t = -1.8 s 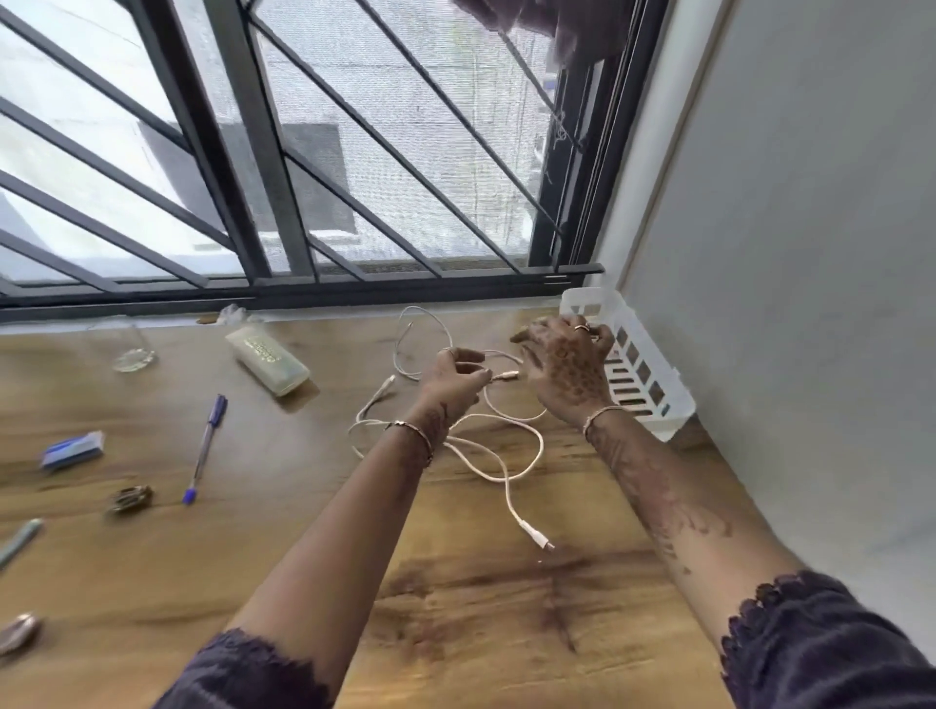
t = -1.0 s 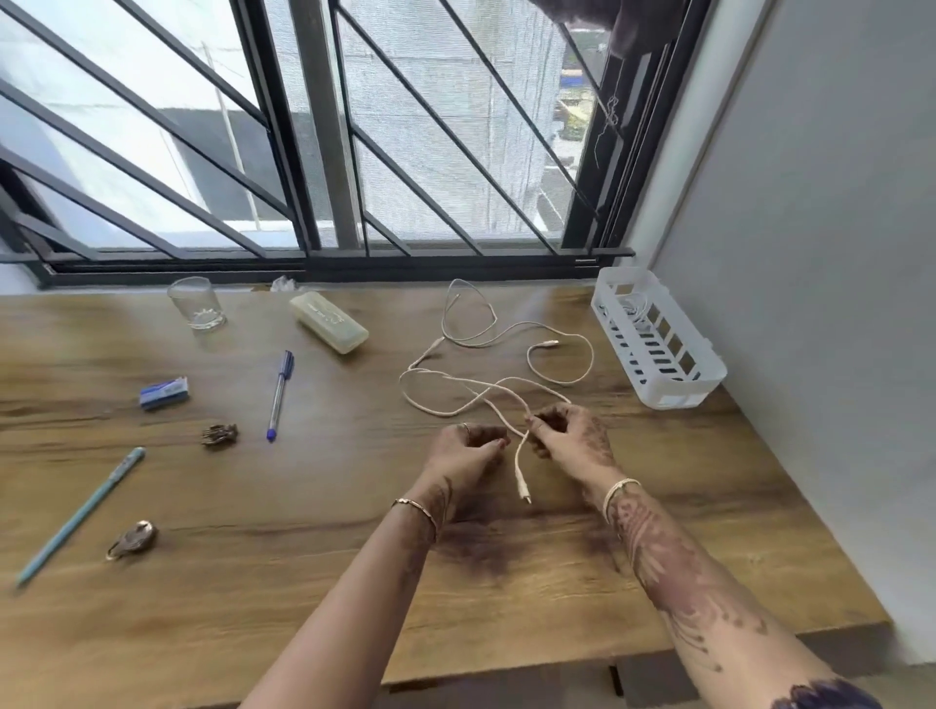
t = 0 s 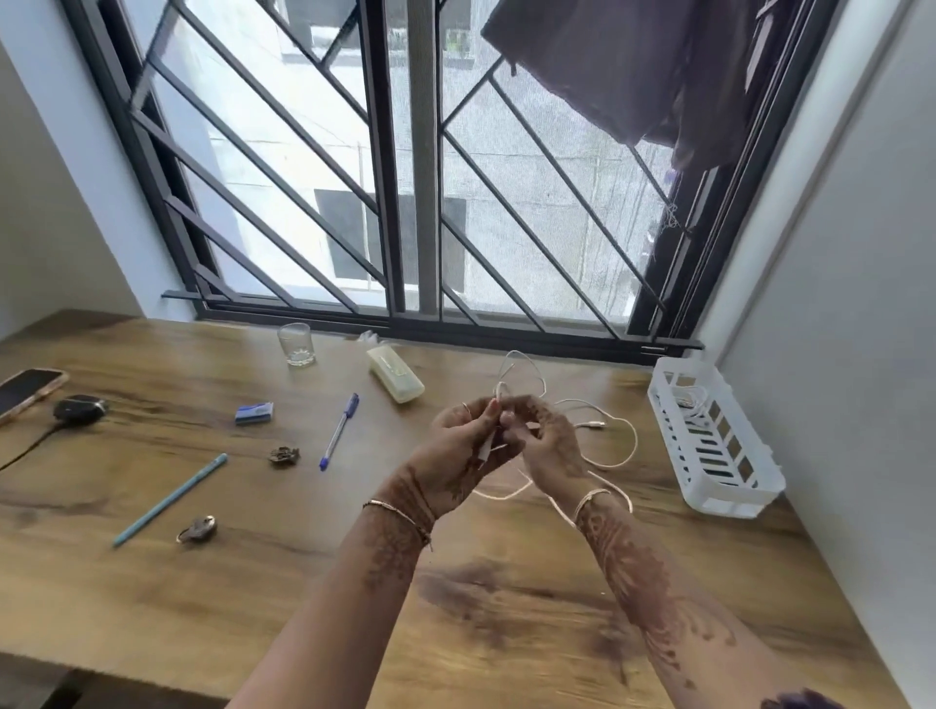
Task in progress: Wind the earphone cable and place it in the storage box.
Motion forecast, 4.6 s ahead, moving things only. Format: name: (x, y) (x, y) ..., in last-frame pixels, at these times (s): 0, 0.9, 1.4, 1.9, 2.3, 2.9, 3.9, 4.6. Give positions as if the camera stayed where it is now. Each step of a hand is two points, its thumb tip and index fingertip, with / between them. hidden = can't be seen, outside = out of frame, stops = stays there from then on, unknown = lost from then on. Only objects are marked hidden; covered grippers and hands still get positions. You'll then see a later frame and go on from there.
white cable: (519, 475) (516, 405) (518, 377) (517, 418) (541, 386) (486, 386) (511, 396) (496, 364)
left hand: (497, 399)/(514, 397) (489, 351)/(503, 351) (488, 337)/(505, 358) (453, 301)/(467, 305) (480, 346)/(490, 365) (468, 321)/(489, 323) (492, 355)/(503, 384) (480, 322)/(509, 327)
right hand: (503, 417)/(497, 411) (483, 377)/(482, 384) (502, 326)/(509, 331) (486, 355)/(479, 366) (495, 341)/(500, 360) (492, 378)/(488, 392) (516, 351)/(516, 358) (506, 366)/(501, 383)

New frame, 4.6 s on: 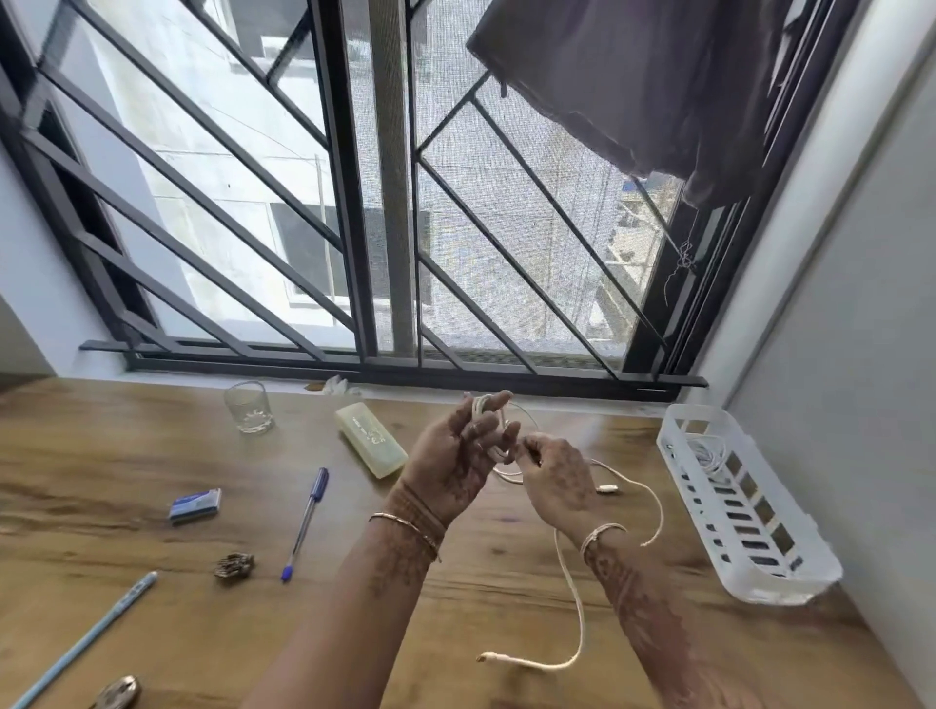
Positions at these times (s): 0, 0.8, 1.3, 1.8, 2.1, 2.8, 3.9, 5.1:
white cable: (505, 456) (508, 454) (495, 454) (484, 444) (486, 455) (486, 464) (467, 446) (488, 457)
left hand: (476, 394)/(513, 400) (501, 422)/(516, 470) (481, 413)/(491, 438) (472, 408)/(492, 418) (489, 430)/(496, 457) (487, 415)/(495, 450) (455, 411)/(497, 434) (479, 409)/(468, 428)
right hand: (509, 443)/(504, 464) (508, 426)/(516, 453) (516, 430)/(510, 457) (485, 488)/(470, 496) (488, 482)/(481, 501) (494, 421)/(491, 426) (484, 459)/(472, 438) (498, 412)/(493, 418)

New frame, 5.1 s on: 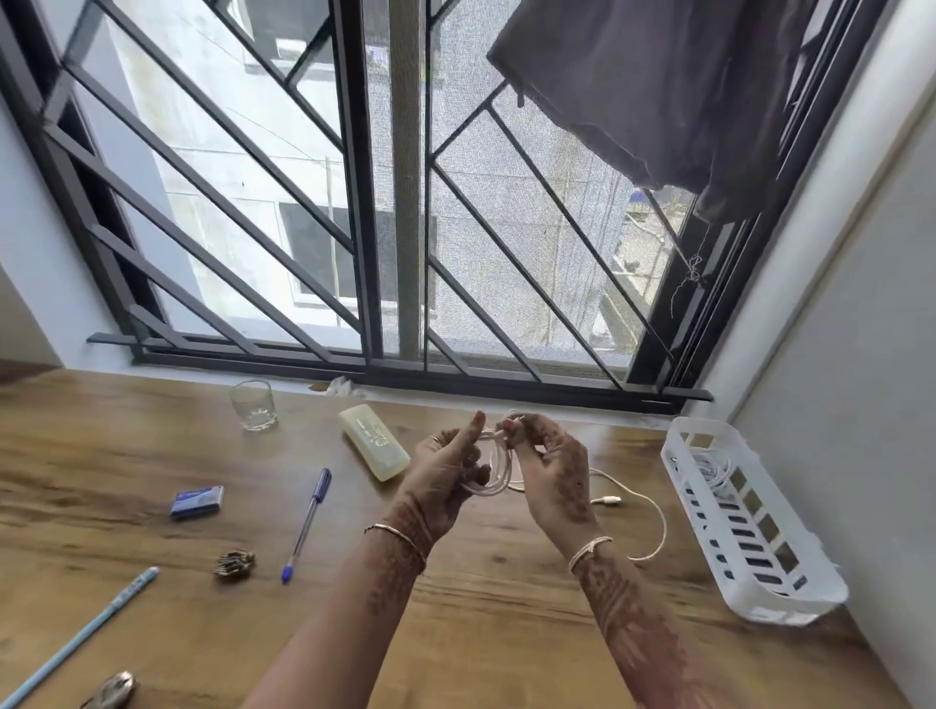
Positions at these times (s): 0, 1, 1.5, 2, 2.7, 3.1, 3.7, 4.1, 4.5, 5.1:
white cable: (493, 463) (506, 444) (501, 454) (502, 452) (638, 473) (741, 483) (725, 509) (728, 506) (731, 509) (737, 514)
white cable: (604, 475) (604, 475) (604, 475) (604, 475) (604, 475) (604, 475) (604, 475) (604, 475) (604, 475) (605, 529)
left hand: (486, 416)/(474, 434) (499, 407)/(502, 423) (494, 416)/(500, 428) (499, 418)/(501, 427) (641, 447)/(638, 460) (674, 493)/(682, 490) (639, 494)/(655, 491) (633, 489)/(650, 487) (596, 480)/(612, 480) (538, 511)/(553, 504)
right hand: (504, 419)/(500, 425) (531, 416)/(528, 423) (522, 446)/(514, 436) (512, 440)/(500, 445) (650, 465)/(671, 465) (757, 473)/(767, 477) (747, 498)/(741, 489) (758, 483)/(748, 480) (683, 463)/(679, 466) (580, 543)/(575, 539)

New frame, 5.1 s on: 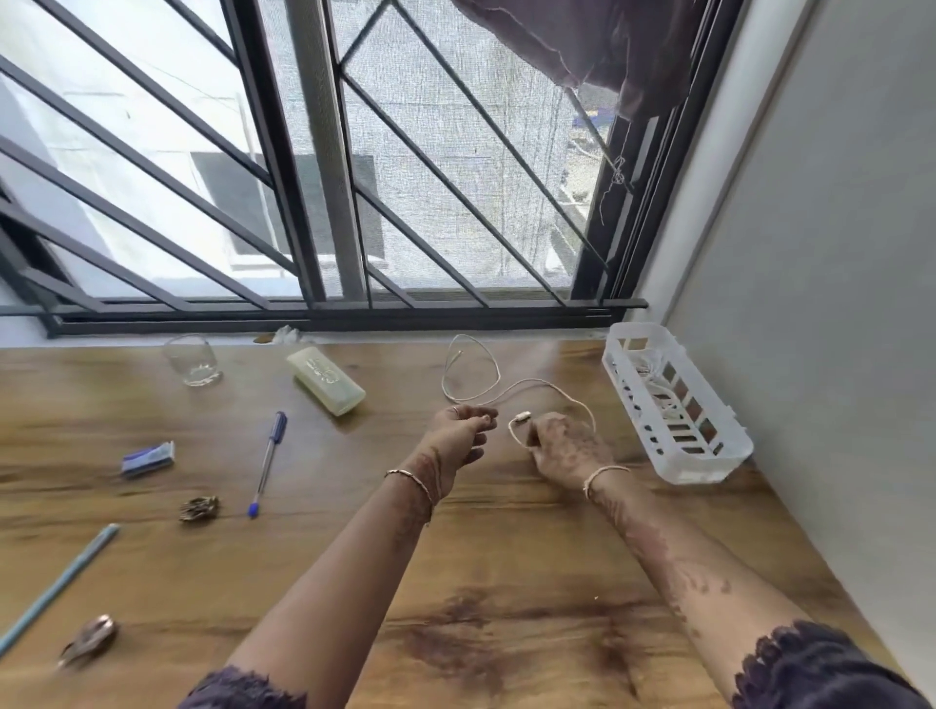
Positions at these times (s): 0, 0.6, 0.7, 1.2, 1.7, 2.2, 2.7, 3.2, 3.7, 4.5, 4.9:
white cable: (515, 386) (490, 370) (486, 366) (458, 366) (489, 389) (475, 402) (481, 384) (470, 386) (475, 400) (437, 357) (465, 413)
left hand: (488, 420)/(502, 412) (476, 352)/(486, 382) (474, 341)/(486, 364) (441, 323)/(459, 331) (461, 361)/(476, 383) (436, 328)/(454, 335) (438, 365)/(454, 379) (440, 337)/(461, 338) (434, 351)/(445, 363) (416, 301)/(440, 303) (455, 360)/(456, 379)
right hand: (530, 443)/(526, 441) (514, 356)/(509, 362) (506, 359)/(501, 373) (458, 407)/(457, 426) (467, 336)/(473, 356) (453, 379)/(457, 390) (456, 348)/(464, 371) (463, 361)/(458, 378) (453, 376)/(464, 396) (452, 391)/(442, 406) (461, 407)/(456, 418)

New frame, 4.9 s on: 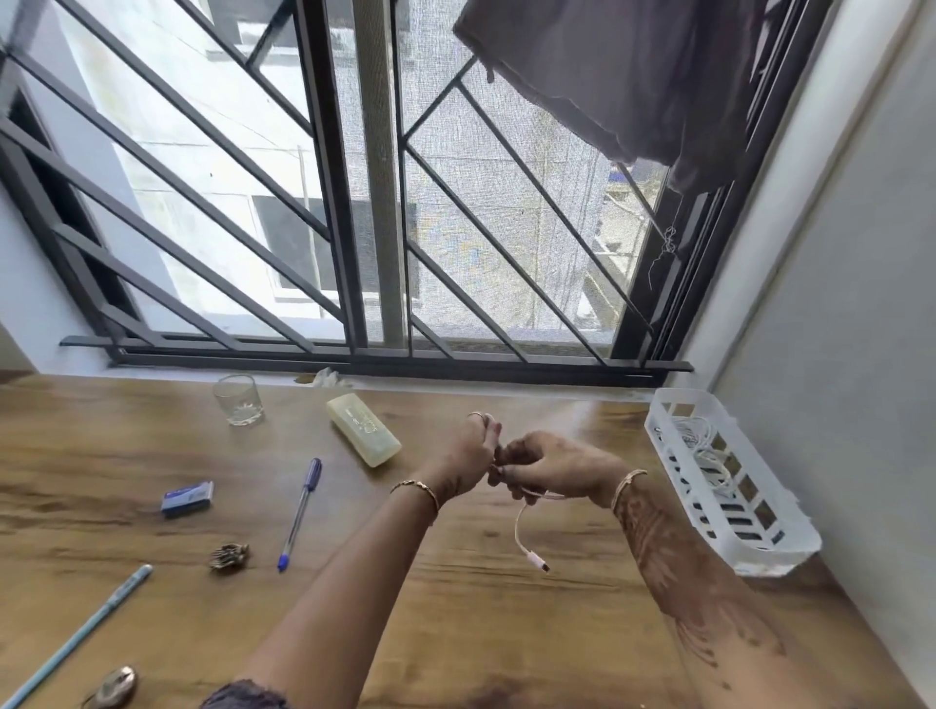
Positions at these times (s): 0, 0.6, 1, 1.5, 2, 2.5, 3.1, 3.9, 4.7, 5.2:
white cable: (512, 490) (503, 439) (476, 442) (503, 432) (478, 421) (463, 428) (466, 430) (484, 459) (512, 438) (519, 445)
left hand: (495, 421)/(496, 441) (486, 397)/(509, 427) (463, 379)/(483, 391) (497, 407)/(514, 456) (455, 386)/(476, 408) (446, 387)/(475, 404) (463, 396)/(474, 407) (489, 410)/(487, 425) (494, 439)/(506, 441) (507, 443)/(527, 445)
right hand: (500, 472)/(495, 483) (515, 420)/(524, 441) (481, 462)/(469, 469) (505, 420)/(511, 434) (505, 435)/(495, 439) (472, 453)/(473, 449) (465, 454)/(481, 432) (455, 479)/(491, 404) (485, 446)/(516, 416) (537, 417)/(527, 430)

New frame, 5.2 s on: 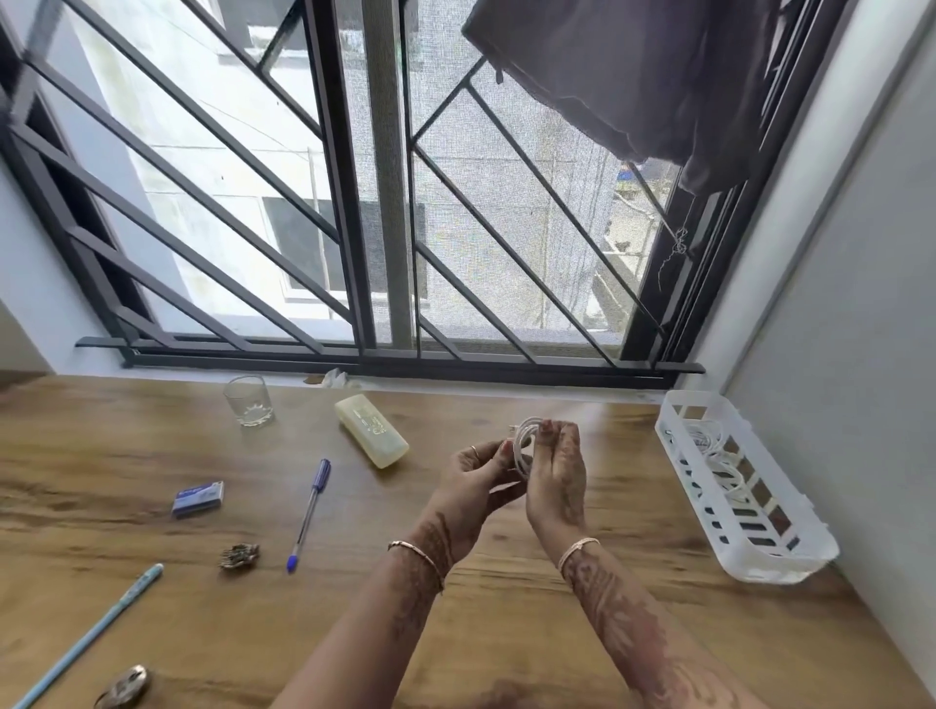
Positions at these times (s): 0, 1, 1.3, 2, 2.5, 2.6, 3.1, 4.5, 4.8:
white cable: (528, 447) (522, 452) (522, 458) (552, 468) (598, 494) (625, 499) (702, 491) (744, 508) (745, 514)
left hand: (516, 446)/(536, 448) (519, 461)/(532, 464) (524, 466)/(511, 435) (535, 458)/(527, 450) (593, 486)/(577, 477) (618, 501)/(596, 486) (700, 488)/(678, 471) (750, 521)/(727, 487) (753, 512)/(736, 502)
right hand: (546, 419)/(536, 433) (539, 432)/(535, 439) (541, 438)/(534, 444) (571, 442)/(564, 446) (612, 467)/(605, 467) (635, 471)/(626, 472) (730, 469)/(722, 467) (774, 498)/(757, 489) (772, 510)/(752, 482)

